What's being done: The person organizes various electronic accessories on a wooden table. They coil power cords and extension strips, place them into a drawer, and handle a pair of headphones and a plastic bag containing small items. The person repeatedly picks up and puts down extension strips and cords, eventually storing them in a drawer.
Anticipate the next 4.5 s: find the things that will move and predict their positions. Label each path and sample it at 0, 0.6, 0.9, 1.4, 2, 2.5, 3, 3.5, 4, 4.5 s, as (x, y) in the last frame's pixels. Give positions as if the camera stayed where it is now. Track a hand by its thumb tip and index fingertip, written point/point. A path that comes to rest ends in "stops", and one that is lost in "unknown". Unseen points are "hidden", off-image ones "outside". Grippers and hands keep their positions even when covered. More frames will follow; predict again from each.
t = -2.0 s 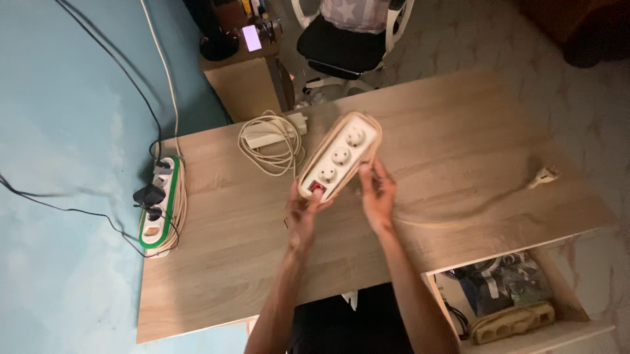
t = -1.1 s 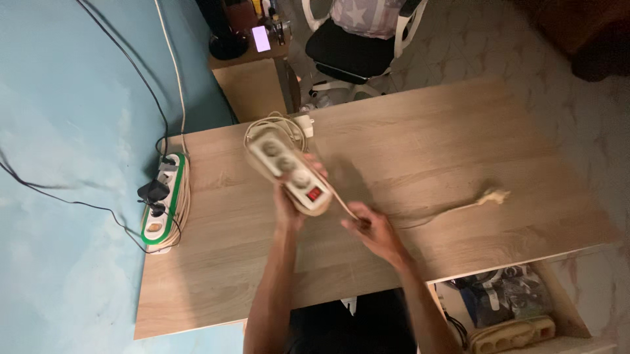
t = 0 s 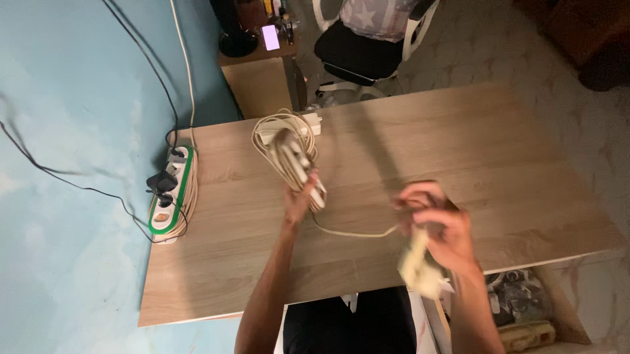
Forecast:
white power strip with red switch and wrapped cord: (298, 169) (356, 221) (352, 230) (338, 222) (331, 211) (334, 217) (351, 217) (354, 216) (355, 220) (381, 242)
left hand: (313, 175)/(308, 164) (351, 221)/(364, 213) (335, 213)/(365, 222) (331, 214)/(356, 218) (318, 199)/(352, 204) (322, 204)/(350, 213) (337, 206)/(366, 213) (340, 208)/(360, 207) (345, 212)/(371, 215) (378, 224)/(403, 237)
right hand: (406, 225)/(406, 222) (367, 132)/(365, 130) (385, 141)/(397, 138) (388, 172)/(382, 165) (379, 214)/(370, 199) (378, 225)/(386, 213) (376, 203)/(379, 195) (372, 198)/(374, 187) (371, 194)/(386, 183) (401, 217)/(402, 200)

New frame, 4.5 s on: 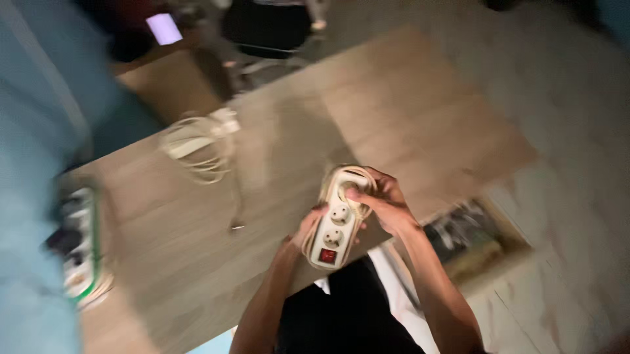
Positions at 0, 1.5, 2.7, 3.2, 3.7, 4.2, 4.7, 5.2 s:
white power strip with red switch and wrapped cord: (338, 217) (416, 265) hidden (411, 268) stops
white power strip with loosely coiled cord: (199, 141) (199, 141) (308, 170) (367, 173) (510, 237) (483, 251) (458, 237) (447, 235)
left hand: (327, 204)/(356, 209) (291, 165)/(280, 146) (317, 199)/(330, 188) (356, 194)/(376, 189) (459, 243)/(477, 213) (488, 237)/(484, 211) (456, 223)/(452, 201) (445, 246)/(449, 224)
right hand: (346, 193)/(345, 174) (411, 239)/(416, 224) (338, 165)/(342, 158) (391, 184)/(384, 177) (488, 260)/(504, 210) (488, 245)/(481, 246) (457, 229)/(455, 239) (444, 227)/(442, 241)

